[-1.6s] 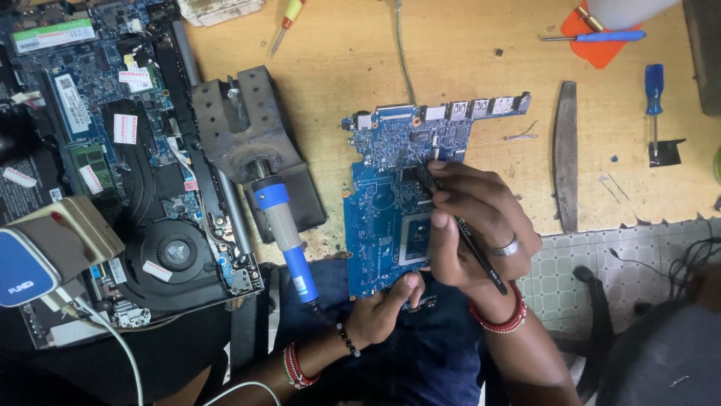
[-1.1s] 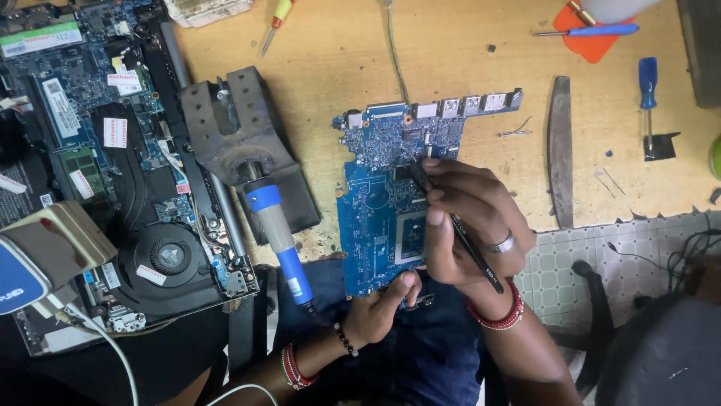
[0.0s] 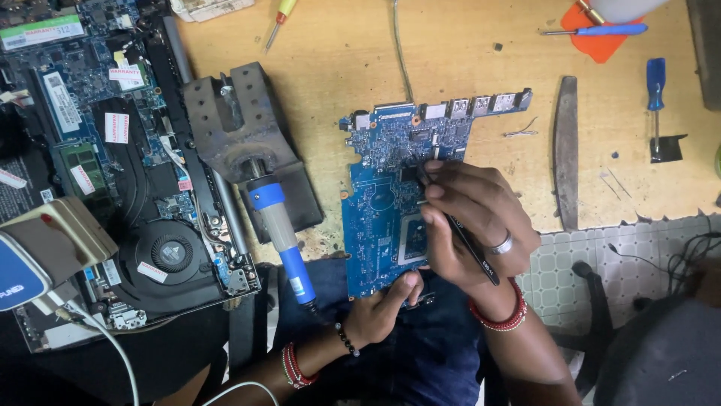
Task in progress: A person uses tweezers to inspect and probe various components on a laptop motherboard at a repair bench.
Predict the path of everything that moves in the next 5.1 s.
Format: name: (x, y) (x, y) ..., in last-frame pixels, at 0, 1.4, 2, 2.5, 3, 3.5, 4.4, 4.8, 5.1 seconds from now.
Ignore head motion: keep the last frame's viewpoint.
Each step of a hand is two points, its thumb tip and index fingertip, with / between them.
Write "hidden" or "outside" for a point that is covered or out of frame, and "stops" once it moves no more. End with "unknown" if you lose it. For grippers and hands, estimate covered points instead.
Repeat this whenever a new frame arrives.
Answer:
black metal tweezers: (451, 219) (451, 222) (450, 221) (454, 223) (452, 219) (456, 220) (550, 202) stops
right hand: (429, 208)/(431, 200) (435, 214)/(436, 203) (430, 216)/(428, 204) (439, 218)/(440, 207) (440, 213)/(436, 205) (443, 215)/(439, 204) (545, 174)/(552, 170) (546, 181)/(556, 185) (545, 182)/(556, 187)

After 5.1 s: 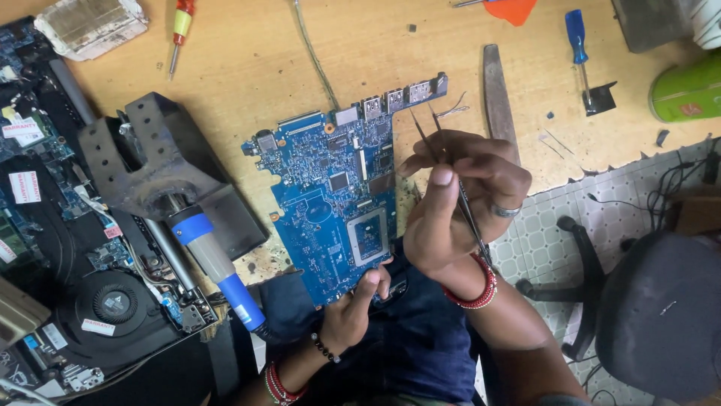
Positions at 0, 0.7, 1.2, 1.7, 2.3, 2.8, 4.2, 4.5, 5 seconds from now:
blue laptop motherboard: (335, 198) (334, 200) (343, 194) (344, 194) (347, 200) (352, 201) stops
black metal tweezers: (456, 186) (437, 190) (430, 179) (431, 210) (380, 233) (381, 227) (375, 249) stops
right hand: (451, 168)/(466, 170) (430, 166)/(444, 180) (411, 154)/(415, 159) (421, 190)/(405, 202) (360, 246)/(365, 220) (368, 233)/(365, 217) (357, 252)/(355, 239) (358, 257)/(355, 239) (354, 258)/(352, 240)

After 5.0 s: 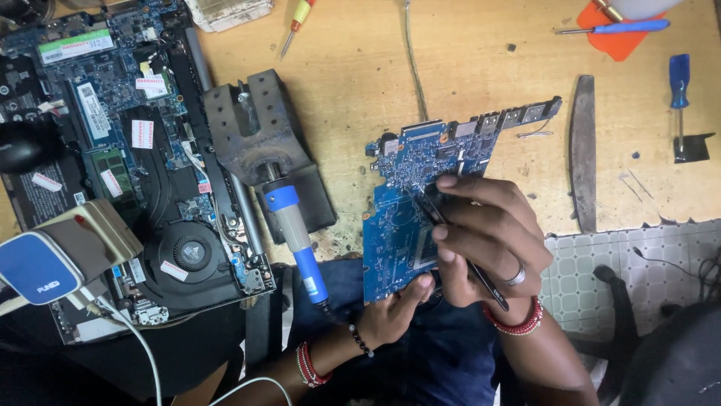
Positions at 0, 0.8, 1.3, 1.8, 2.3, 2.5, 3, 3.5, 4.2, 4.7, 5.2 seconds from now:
black metal tweezers: (461, 248) (461, 247) (461, 247) (468, 247) (469, 246) (473, 247) (503, 200) (507, 194) (508, 190) (509, 181) (498, 180)
left hand: (426, 281)/(423, 306) (424, 281)/(423, 305) (425, 278)/(423, 303) (425, 281)/(421, 304) (426, 279)/(421, 304) (426, 279)/(422, 306) (426, 277)/(421, 305) (427, 278)/(427, 304) (428, 277)/(447, 279) (429, 276)/(450, 277) (426, 278)/(441, 293)
right hand: (446, 249)/(439, 234) (451, 252)/(441, 244) (451, 254)/(441, 242) (460, 249)/(448, 240) (460, 246)/(450, 238) (464, 241)/(447, 238) (486, 193)/(507, 189) (486, 195)/(516, 191) (490, 191)/(504, 190) (496, 183)/(509, 180) (477, 181)/(492, 180)

